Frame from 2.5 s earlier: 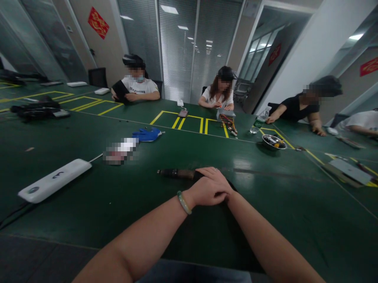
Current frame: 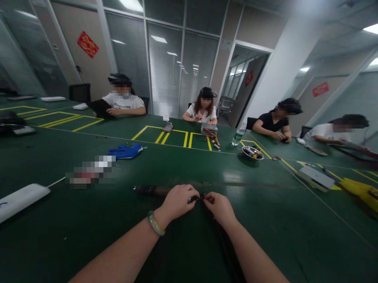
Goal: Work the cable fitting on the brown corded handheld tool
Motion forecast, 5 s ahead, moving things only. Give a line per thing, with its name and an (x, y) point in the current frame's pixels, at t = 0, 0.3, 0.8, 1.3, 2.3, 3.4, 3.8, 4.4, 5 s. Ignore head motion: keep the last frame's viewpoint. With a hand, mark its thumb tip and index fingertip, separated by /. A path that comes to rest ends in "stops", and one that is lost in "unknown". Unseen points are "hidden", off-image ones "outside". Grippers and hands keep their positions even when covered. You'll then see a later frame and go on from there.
brown corded electric screwdriver: (168, 192) (167, 192) (168, 192) (166, 192) (168, 192) (167, 192) (167, 192) (167, 192) (244, 191)
left hand: (195, 201)/(199, 198) (195, 201)/(199, 198) (196, 201)/(199, 198) (195, 201)/(198, 197) (194, 200)/(198, 197) (197, 199)/(199, 197) (197, 199)/(198, 197) (197, 199)/(201, 197) (200, 216)/(204, 221)
right hand: (205, 200)/(204, 200) (204, 201)/(202, 201) (204, 200)/(202, 200) (202, 201)/(201, 201) (204, 202)/(203, 200) (204, 199)/(203, 199) (203, 199)/(203, 196) (204, 196)/(201, 195) (275, 214)/(274, 217)

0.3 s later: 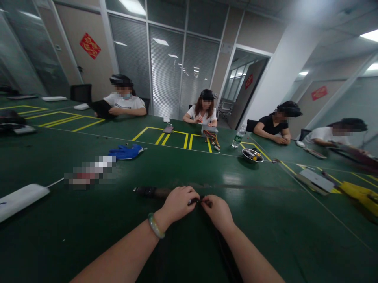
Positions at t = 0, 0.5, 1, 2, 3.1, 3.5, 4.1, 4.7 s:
brown corded electric screwdriver: (168, 193) (168, 194) (167, 193) (168, 194) (167, 194) (168, 194) (167, 194) (244, 194)
left hand: (196, 203)/(199, 200) (196, 203)/(200, 200) (195, 204)/(199, 199) (195, 202)/(198, 199) (197, 201)/(199, 199) (197, 201)/(199, 199) (198, 201)/(202, 199) (201, 219)/(205, 224)
right hand: (204, 203)/(202, 203) (204, 203)/(202, 203) (203, 203)/(201, 203) (205, 204)/(203, 203) (205, 201)/(203, 202) (204, 201)/(203, 198) (204, 198)/(201, 197) (275, 217)/(275, 220)

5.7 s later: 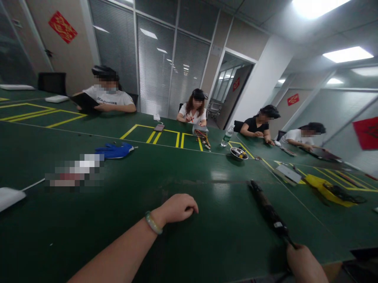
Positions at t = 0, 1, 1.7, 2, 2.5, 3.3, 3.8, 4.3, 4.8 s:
brown corded electric screwdriver: (266, 208) (264, 202) (171, 193) (164, 191) stops
left hand: (193, 210)/(198, 213) (194, 210)/(199, 213) (193, 215)/(204, 189) (191, 212)/(196, 182) (191, 199)/(195, 192) (190, 199)/(193, 196) stops
right hand: (286, 242)/(287, 246) (269, 214)/(277, 213) (189, 205)/(187, 190) (188, 203)/(188, 183) (212, 222)/(212, 208) (201, 198)/(199, 198) (197, 201)/(196, 200) stops

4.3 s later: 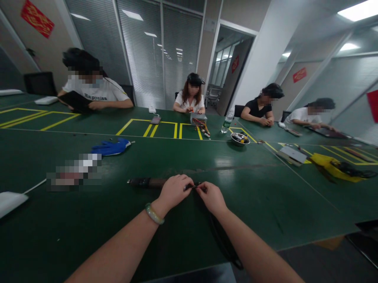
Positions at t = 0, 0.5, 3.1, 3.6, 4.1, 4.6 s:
brown corded electric screwdriver: (161, 183) (161, 183) (286, 185) (287, 185) (263, 179) (160, 187)
left hand: (191, 188)/(193, 186) (190, 188)/(192, 186) (196, 204)/(195, 201) (198, 201)/(189, 204) (199, 199)/(191, 203) (203, 219)/(195, 220)
right hand: (199, 189)/(198, 189) (198, 187)/(197, 189) (283, 194)/(292, 191) (289, 194)/(301, 195) (273, 190)/(279, 184) (176, 191)/(173, 177)

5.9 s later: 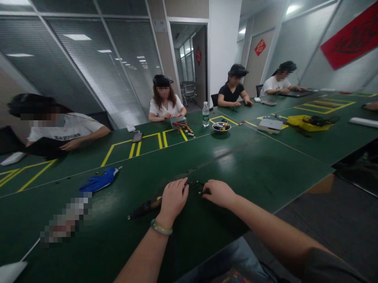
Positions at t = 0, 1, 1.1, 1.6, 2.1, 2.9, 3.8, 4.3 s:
brown corded electric screwdriver: (159, 202) (162, 209) (161, 209) (161, 208) (160, 208) (162, 209) (164, 212) (162, 214)
left hand: (188, 187)/(188, 179) (193, 194)/(194, 191) (193, 194)/(194, 191) (193, 193)/(193, 191) (193, 193)/(193, 191) (194, 195)/(194, 194) (197, 196)/(197, 198) (197, 198)/(199, 192)

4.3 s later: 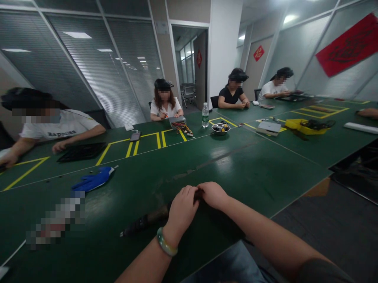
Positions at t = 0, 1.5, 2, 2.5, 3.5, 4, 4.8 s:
brown corded electric screwdriver: (159, 215) (274, 157) (272, 153) (243, 164) (162, 194) (160, 193) (162, 203)
left hand: (196, 198)/(199, 192) (200, 211)/(207, 213) (199, 211)/(207, 212) (200, 210)/(208, 210) (200, 214)/(207, 213) (183, 186)/(182, 174) (193, 192)/(191, 184)
right hand: (200, 192)/(197, 193) (292, 177)/(296, 176) (275, 159)/(291, 156) unknown

